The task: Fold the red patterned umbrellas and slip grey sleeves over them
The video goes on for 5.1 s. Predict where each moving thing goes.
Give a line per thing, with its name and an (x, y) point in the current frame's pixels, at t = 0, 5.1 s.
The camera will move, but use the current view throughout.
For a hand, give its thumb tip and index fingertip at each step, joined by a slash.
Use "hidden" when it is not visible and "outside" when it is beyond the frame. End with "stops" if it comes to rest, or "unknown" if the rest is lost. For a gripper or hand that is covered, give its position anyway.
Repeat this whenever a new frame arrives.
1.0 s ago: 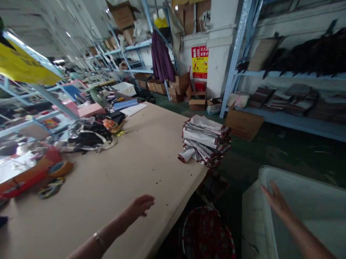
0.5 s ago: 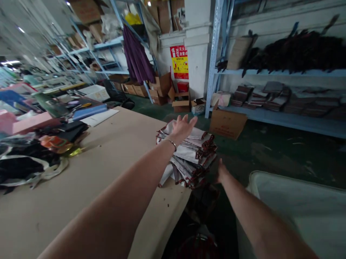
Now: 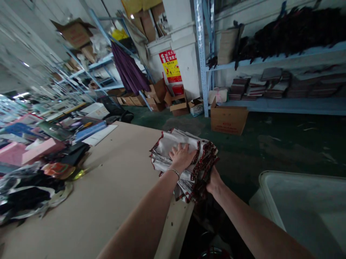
large stack of grey red-edged sleeves: (185, 162) outside

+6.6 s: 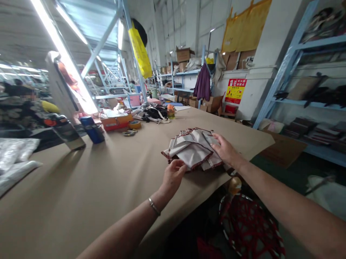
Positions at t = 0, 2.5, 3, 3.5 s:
red patterned sleeve with grey lining: hidden (264, 247) (250, 232) (276, 255)
left hand: (186, 166)/(185, 165) (251, 222)/(263, 229) (243, 240)/(246, 246) outside
right hand: (211, 144)/(210, 137) (290, 161)/(291, 159) (252, 256)/(244, 222) outside/(288, 256)

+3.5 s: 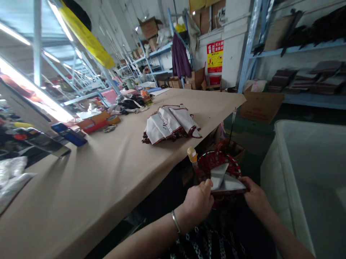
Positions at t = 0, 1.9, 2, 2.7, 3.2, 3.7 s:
red patterned sleeve with grey lining: (225, 184) (183, 168) (183, 171) (208, 114) (215, 156) (204, 158)
red patterned sleeve with grey lining: hidden hidden hidden hidden (181, 113) (190, 124)
left hand: (209, 196)/(212, 191) (173, 169)/(173, 172) (171, 174)/(170, 178) (166, 143)/(171, 143) (192, 129)/(192, 129) (185, 116)/(187, 118)
right hand: (240, 190)/(236, 183) (202, 167)/(200, 167) (205, 167)/(202, 165) (221, 111)/(221, 109) (220, 155)/(221, 155) (191, 119)/(189, 117)

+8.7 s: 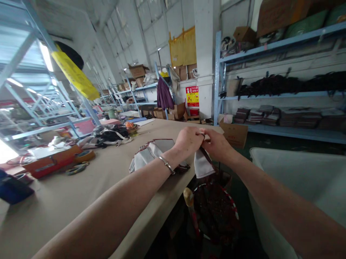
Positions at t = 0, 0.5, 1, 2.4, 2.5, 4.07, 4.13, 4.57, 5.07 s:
red patterned sleeve with grey lining: (203, 163) (219, 172) (237, 189) (209, 213) (205, 213) (191, 199) (187, 199) (179, 197) (216, 190)
left hand: (200, 136)/(200, 141) (218, 141)/(218, 144) (214, 165)/(217, 165) (199, 207)/(201, 212) (192, 208)/(195, 209) (178, 199)/(179, 200) (174, 199)/(174, 201) (161, 200)/(162, 200) (176, 166)/(176, 163)
right hand: (202, 141)/(198, 131) (216, 154)/(213, 160) (231, 171)/(238, 182) (222, 221)/(225, 226) (218, 209)/(219, 213) (196, 197)/(196, 201) (198, 197)/(197, 202) (194, 196)/(190, 194) (220, 175)/(220, 176)

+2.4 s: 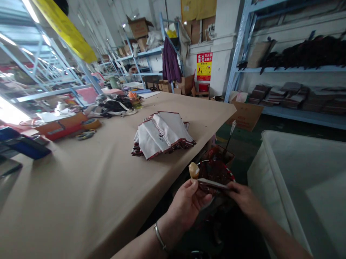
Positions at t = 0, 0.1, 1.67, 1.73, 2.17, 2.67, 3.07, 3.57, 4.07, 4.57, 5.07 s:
red patterned sleeve with grey lining: (212, 187) (208, 188) (194, 173) (190, 173) (183, 170) (220, 167) (214, 185) stops
red patterned sleeve with grey lining: hidden hidden hidden hidden hidden hidden (160, 126) (151, 144) (161, 129) (189, 146) (231, 158)
left hand: (203, 182)/(204, 186) (196, 182)/(198, 183) (181, 171)/(181, 173) (177, 171)/(177, 173) (163, 171)/(165, 172) (181, 140)/(181, 137) (173, 139)/(175, 142) (153, 125)/(156, 127) (150, 143)/(153, 147) (186, 157)/(189, 152) (220, 159)/(218, 169)
right hand: (223, 195)/(225, 199) (222, 185)/(222, 188) (199, 171)/(198, 175) (200, 172)/(199, 176) (198, 171)/(193, 169) (225, 153)/(226, 155) (209, 155)/(207, 152) (160, 133)/(160, 124) (181, 125)/(180, 128) (200, 144)/(202, 146) (230, 159)/(231, 164)

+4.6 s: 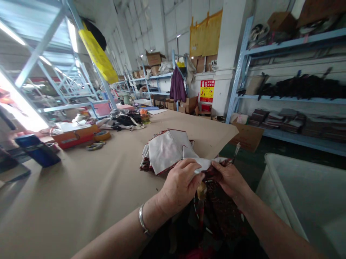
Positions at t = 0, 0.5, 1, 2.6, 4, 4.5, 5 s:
red patterned sleeve with grey lining: (203, 164) (242, 179) (241, 221) (203, 198) (192, 210) (229, 146) (223, 209)
left hand: (202, 174)/(204, 170) (232, 179)/(231, 189) (230, 210)/(235, 215) (198, 196)/(199, 199) (182, 214)/(177, 221) (170, 177)/(171, 176) (158, 172)/(159, 173)
right hand: (212, 163)/(213, 165) (242, 180)/(242, 185) (252, 207)/(249, 209) unknown

